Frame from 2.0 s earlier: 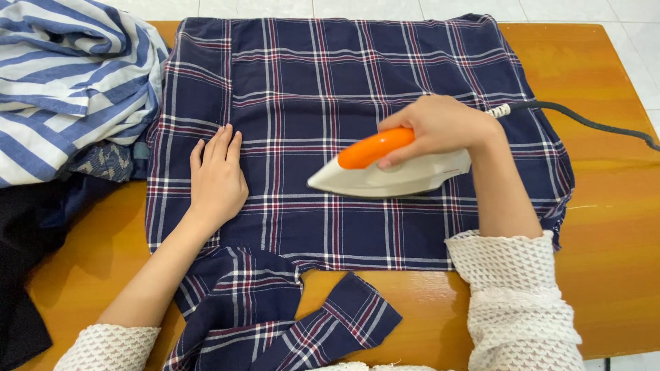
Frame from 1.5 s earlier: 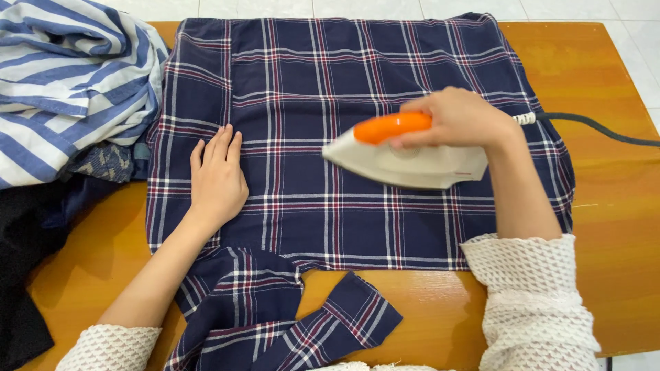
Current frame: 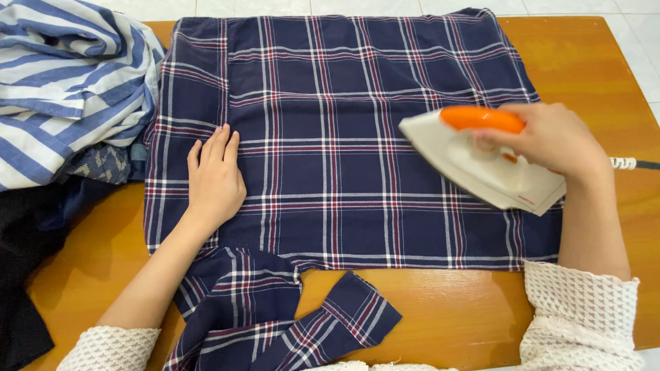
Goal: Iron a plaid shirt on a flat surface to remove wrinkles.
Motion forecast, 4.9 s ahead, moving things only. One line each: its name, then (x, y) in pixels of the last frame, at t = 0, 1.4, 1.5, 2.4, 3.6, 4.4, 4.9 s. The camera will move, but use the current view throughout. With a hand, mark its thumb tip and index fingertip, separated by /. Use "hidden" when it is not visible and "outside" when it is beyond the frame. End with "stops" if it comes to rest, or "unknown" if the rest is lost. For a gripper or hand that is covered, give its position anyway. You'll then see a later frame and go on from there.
white iron with orange handle: (487, 158) (505, 178) (501, 185) (466, 211) (370, 217) (360, 238) (507, 211)
left hand: (233, 166)/(235, 134) (230, 163)/(235, 135) (230, 164)/(235, 134) (304, 207)/(297, 162) (254, 179)/(277, 160) (265, 179)/(279, 160) (302, 207)/(291, 155)
right hand: (472, 134)/(489, 145) (496, 161)/(534, 164) (497, 178)/(504, 166) (473, 217)/(486, 196) (344, 216)/(373, 193) (341, 259)/(354, 228) (499, 197)/(528, 195)

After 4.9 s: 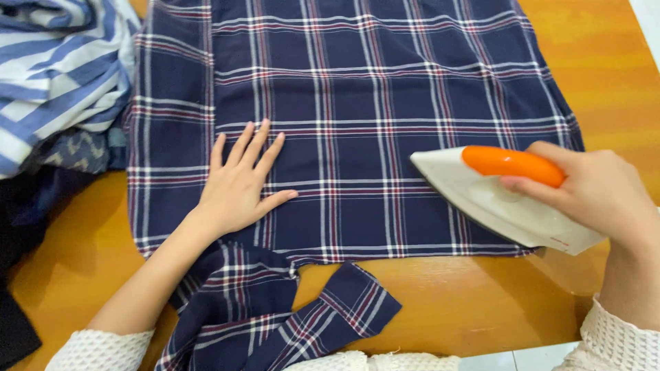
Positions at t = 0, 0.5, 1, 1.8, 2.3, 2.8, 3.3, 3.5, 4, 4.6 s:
white iron with orange handle: (510, 196) outside outside (587, 68) stops
navy plaid shirt: (353, 100) (353, 100) (353, 100) (353, 100) (353, 100) (333, 115) (336, 149) stops
left hand: (295, 193)/(282, 136) (294, 191)/(282, 135) (292, 188)/(282, 133) (295, 189)/(285, 137) (255, 179)/(231, 130) (250, 223)/(216, 162) (244, 259)/(216, 204) (242, 183)/(228, 157) (336, 139)/(314, 98) (254, 104)/(211, 69)
right hand: (504, 181)/(534, 179) outside outside (642, 146)/outside (476, 140)/(485, 106) (466, 169)/(472, 130) (488, 189)/(490, 152) (473, 149)/(475, 122) (375, 143)/(374, 106) (469, 74)/(477, 51)

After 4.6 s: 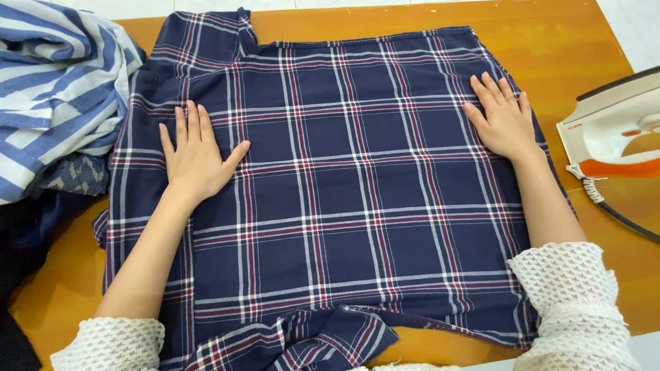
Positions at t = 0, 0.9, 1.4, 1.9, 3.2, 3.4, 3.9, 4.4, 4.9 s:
white iron with orange handle: (619, 129) (619, 129) (596, 140) (495, 123) (362, 142) (351, 121) (297, 125) (259, 132) (254, 139)
left hand: (247, 143)/(202, 109) (283, 148)/(267, 116) (298, 164)/(266, 110) (259, 145)/(232, 95) (249, 153)/(224, 108) (241, 153)/(206, 110) (193, 169)/(165, 115) (159, 157)/(123, 107) (149, 143)/(96, 113)
right hand: (466, 104)/(472, 80) (610, 118)/(617, 111) (644, 163)/(634, 156) (493, 76)/(511, 47) (362, 105)/(371, 97) (343, 77)/(370, 78) (277, 92)/(307, 87) (229, 108)/(262, 100) (225, 121)/(262, 111)

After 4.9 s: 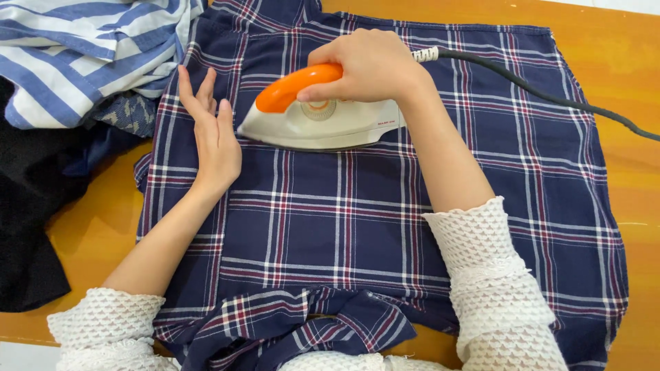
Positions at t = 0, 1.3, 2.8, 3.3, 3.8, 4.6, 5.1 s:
white iron with orange handle: (322, 111) (453, 92) (531, 62) (506, 61) (471, 66) (412, 67) (376, 63)
left hand: (221, 105)/(182, 70) (286, 135)/(268, 96) (285, 133)/(268, 95) (285, 135)/(269, 96) (284, 135)/(267, 95) (283, 136)/(266, 96) (286, 136)/(254, 94)
right hand: (296, 91)/(331, 87) (446, 63)/(471, 77) (543, 19)/(561, 31) (517, 20)/(537, 29) (468, 29)/(500, 44) (402, 40)/(432, 42) (360, 36)/(388, 38)

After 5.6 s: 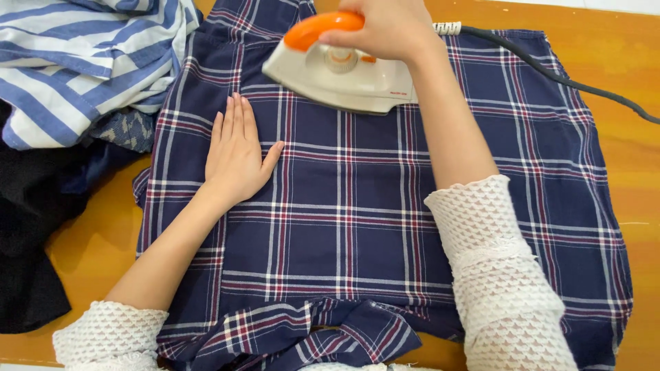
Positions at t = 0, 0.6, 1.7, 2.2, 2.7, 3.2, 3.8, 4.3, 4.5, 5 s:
white iron with orange handle: (342, 66) (456, 66) (414, 98) (324, 109) (417, 118) (496, 119) (474, 110) (451, 99) (450, 102) (452, 114)
left hand: (283, 141)/(245, 99) (283, 142)/(250, 101) (276, 142)/(253, 106) (251, 143)/(234, 94) (257, 144)/(254, 112) stops
right hand: (321, 37)/(352, 35) (445, 40)/(478, 28) (396, 78)/(436, 77) (290, 84)/(336, 79) (396, 97)/(437, 102) (487, 106)/(518, 108) (462, 95)/(501, 91) (437, 74)/(473, 71) (436, 78)/(474, 73) (443, 91)/(483, 87)

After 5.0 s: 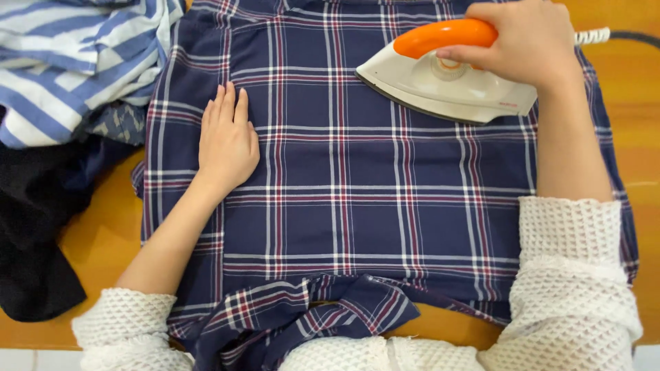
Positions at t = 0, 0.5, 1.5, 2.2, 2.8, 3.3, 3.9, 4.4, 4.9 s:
white iron with orange handle: (449, 75) (422, 52) (395, 78) (379, 99) (332, 94) (310, 83) (322, 88) (365, 101) (421, 35)
left hand: (248, 125)/(243, 90) (244, 123)/(238, 90) (243, 124)/(236, 91) (243, 128)/(236, 94) (244, 125)/(236, 93) (237, 129)/(213, 80) (234, 132)/(218, 81) (256, 125)/(239, 90) (257, 125)/(240, 92)
right hand: (438, 51)/(479, 43) (404, 39)/(428, 29) (375, 58)/(411, 47) (361, 87)/(394, 71) (299, 79)/(339, 61) (276, 64)/(318, 49) (290, 62)/(334, 54) (344, 80)/(382, 71) (406, 7)/outside

